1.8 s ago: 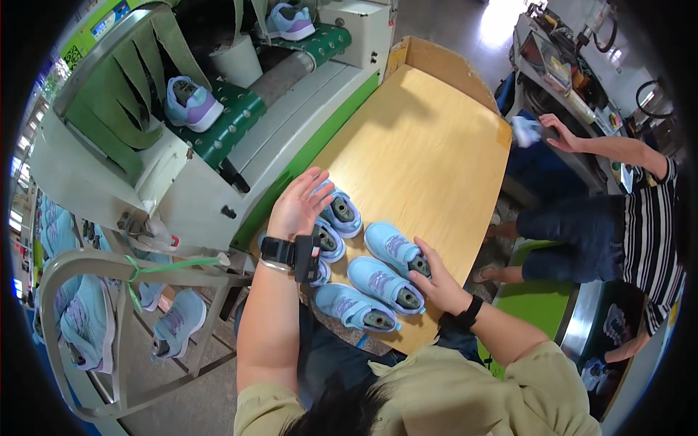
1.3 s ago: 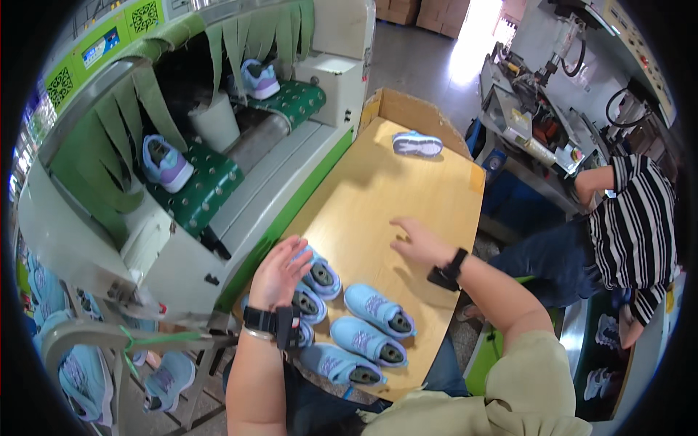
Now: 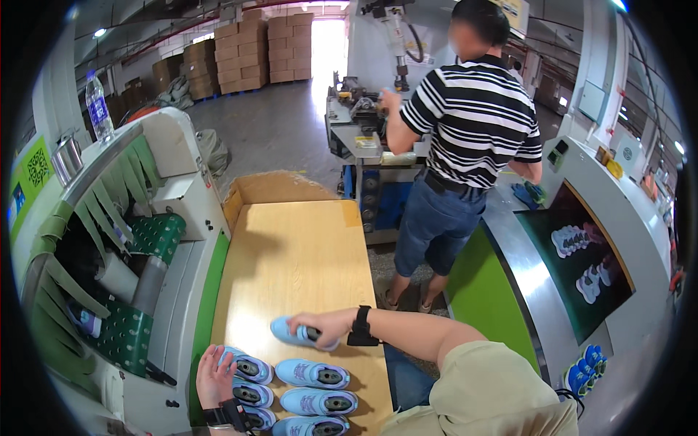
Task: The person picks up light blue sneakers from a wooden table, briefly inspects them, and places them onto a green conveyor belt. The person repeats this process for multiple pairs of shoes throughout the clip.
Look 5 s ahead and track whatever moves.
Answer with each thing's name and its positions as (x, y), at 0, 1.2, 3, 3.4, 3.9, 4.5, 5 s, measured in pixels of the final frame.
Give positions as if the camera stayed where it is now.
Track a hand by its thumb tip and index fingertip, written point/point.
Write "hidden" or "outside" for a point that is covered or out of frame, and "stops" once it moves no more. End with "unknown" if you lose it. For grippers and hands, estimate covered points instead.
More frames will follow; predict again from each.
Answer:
light blue sneaker: (303, 332) (302, 346) (303, 340) (307, 343) (309, 342) (309, 342) (232, 277)
light blue sneaker: hidden (274, 290) (274, 290) (274, 290) (274, 279) (167, 331) (112, 344)
left hand: (207, 354)/(213, 345) (212, 353)/(214, 343) (213, 352)/(214, 341) (219, 356)/(220, 344) (212, 353)/(217, 343) (160, 349)/(181, 320) (135, 357)/(141, 329)
right hand: (319, 343)/(294, 329) (318, 354)/(302, 330) (317, 354)/(303, 329) (319, 355)/(309, 334) (273, 314)/(256, 296) (296, 358)/(283, 327) (248, 291)/(246, 252)

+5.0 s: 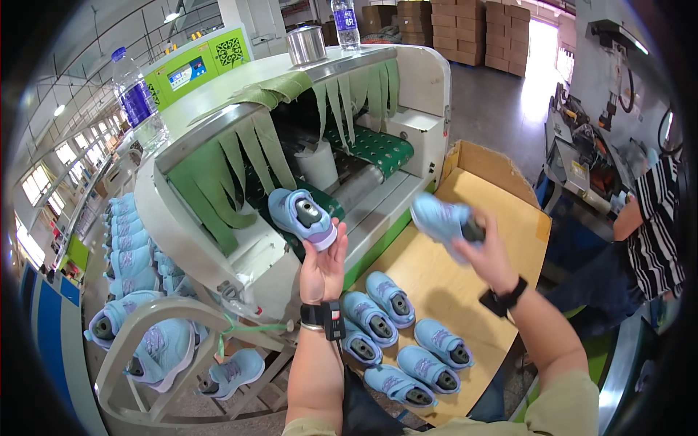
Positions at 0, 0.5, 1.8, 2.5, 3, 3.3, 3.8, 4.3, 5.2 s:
light blue sneaker: (447, 223) (360, 136) (360, 136) (360, 136) hidden hidden hidden hidden hidden
light blue sneaker: (302, 218) (284, 201) (284, 201) (284, 201) hidden hidden hidden hidden hidden
light blue sneaker: (461, 221) (461, 221) (325, 224) (302, 217) (303, 209) (303, 209) (303, 209) (303, 209) hidden
light blue sneaker: (442, 343) (442, 343) (439, 343) (375, 142) (438, 148) stops
light blue sneaker: hidden hidden hidden (440, 244) (469, 242) (473, 313) (479, 341) stops
left hand: (302, 240)/(324, 220) (312, 249)/(338, 235) (322, 244)/(344, 229) (315, 249)/(337, 240) (317, 261)/(330, 243) (350, 257)/(362, 245) (355, 259)/(366, 248) (346, 261)/(360, 248) (344, 263)/(352, 249)
right hand: (456, 243)/(472, 210) (418, 168)/(434, 157) (452, 363)/(459, 331) (385, 157)/(394, 121) (456, 242)/(451, 240) (450, 332)/(457, 296) (456, 344)/(472, 320) stops

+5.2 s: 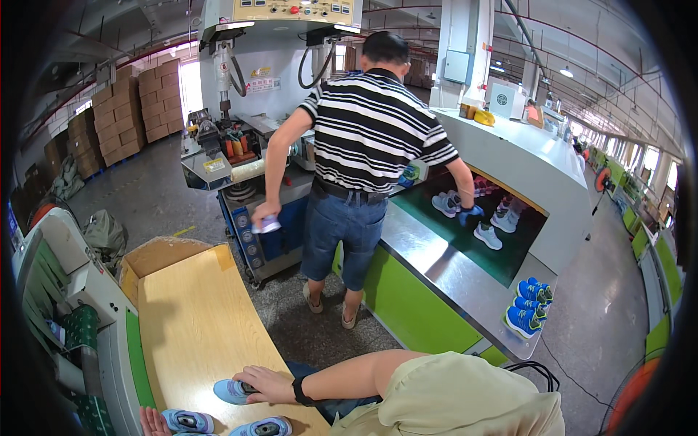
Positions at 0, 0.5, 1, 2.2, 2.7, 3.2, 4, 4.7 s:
light blue sneaker: (236, 391) (236, 391) (236, 391) hidden (230, 381) (109, 412) hidden hidden
light blue sneaker: (188, 421) (188, 421) (188, 421) (188, 421) (188, 421) (188, 421) (72, 322) (54, 324)
light blue sneaker: (267, 223) (267, 223) (267, 223) (267, 223) (267, 223) (267, 223) (223, 309) (196, 379)
left hand: (150, 427)/(141, 413) (145, 422)/(144, 408) (144, 421)/(142, 407) (150, 429)/(149, 416) (146, 412)/(147, 396) (117, 428)/(118, 402) unknown

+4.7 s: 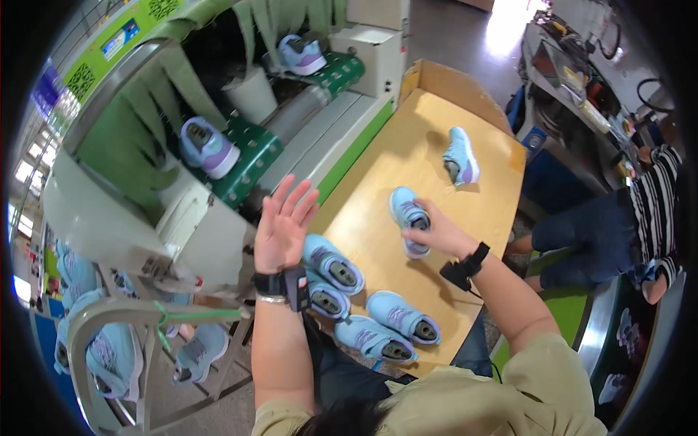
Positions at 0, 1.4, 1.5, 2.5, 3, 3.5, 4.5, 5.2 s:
light blue sneaker: (410, 221) (353, 246) (353, 246) (209, 157) (189, 140) stops
light blue sneaker: (460, 156) (441, 198) (434, 197) (298, 60) (277, 56) stops
light blue sneaker: hidden hidden hidden (428, 190) (469, 183) (404, 236) (421, 295) (421, 295)
light blue sneaker: hidden hidden hidden hidden hidden hidden (533, 113) (405, 148)
left hand: (262, 201)/(290, 180) (305, 207)/(320, 190) (314, 208)/(326, 193) (252, 185)/(271, 163) (302, 197)/(313, 187) (342, 207)/(349, 204) (336, 268)/(320, 250) (334, 272)/(320, 253)
right hand: (409, 232)/(415, 200) (431, 202)/(457, 172) (427, 201)/(451, 170) (347, 65)/(347, 31) (472, 178)/(476, 173) (421, 246)/(413, 216) (424, 273)/(420, 255) (390, 176)/(403, 152)

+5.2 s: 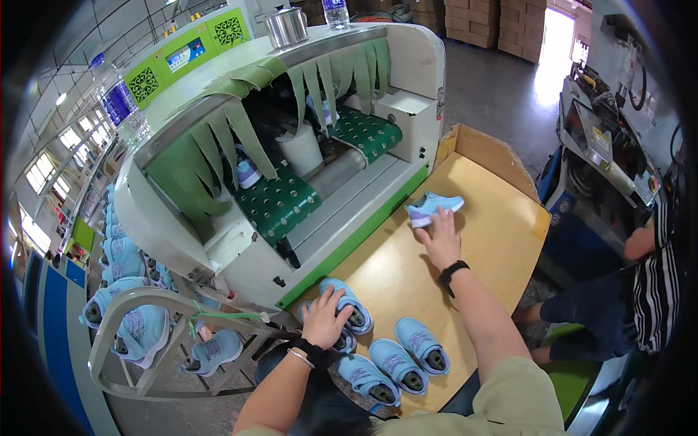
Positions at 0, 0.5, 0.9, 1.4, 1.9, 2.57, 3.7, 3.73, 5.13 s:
light blue sneaker: (421, 346) (421, 346) (419, 344) (410, 181) (311, 118) stops
light blue sneaker: (434, 208) (396, 250) (312, 243) (233, 191) stops
light blue sneaker: hidden hidden hidden hidden hidden (542, 216) (463, 240) (463, 240) (345, 114)
light blue sneaker: (349, 307) (349, 307) (349, 307) (349, 307) (349, 307) (349, 307) (349, 307) (349, 307) (266, 202)
left hand: (351, 310)/(342, 291) (351, 292)/(342, 274) (285, 225)/(336, 213) (286, 234)/(314, 223) (336, 258)/(353, 251) (344, 261)/(358, 254) (338, 260)/(353, 252) (338, 260)/(353, 252) (293, 226)/(314, 214)
right hand: (419, 231)/(435, 210) (411, 246)/(417, 225) (429, 366)/(436, 331) (437, 198)/(455, 161) (398, 195)/(394, 171) (406, 341)/(409, 312) (451, 239)/(485, 230) (450, 236)/(482, 229) (383, 133)/(367, 105)

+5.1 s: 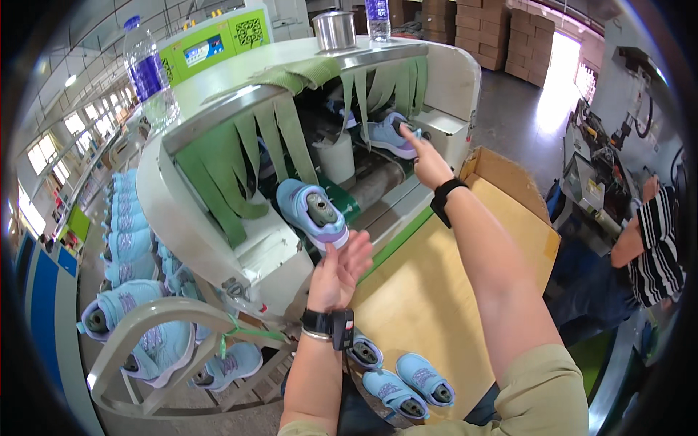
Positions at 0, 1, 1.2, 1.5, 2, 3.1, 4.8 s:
light blue sneaker: (312, 214) (304, 194) (304, 194) (304, 194) (304, 194) hidden hidden
light blue sneaker: hidden (495, 248) (511, 260) (468, 329) (442, 346) (438, 347) (434, 345)
left hand: (332, 241)/(351, 230) (368, 272)/(381, 265) (362, 274)/(377, 265) (385, 281)/(397, 276) (394, 287)/(401, 285) (359, 276)/(369, 270) (350, 275)/(357, 264)
right hand: (417, 156)/(403, 127) (482, 263)/(502, 242) (508, 277)/(520, 265) (469, 355)/(484, 331) (444, 371)/(456, 344) (437, 365)/(449, 340) (433, 365)/(444, 339)

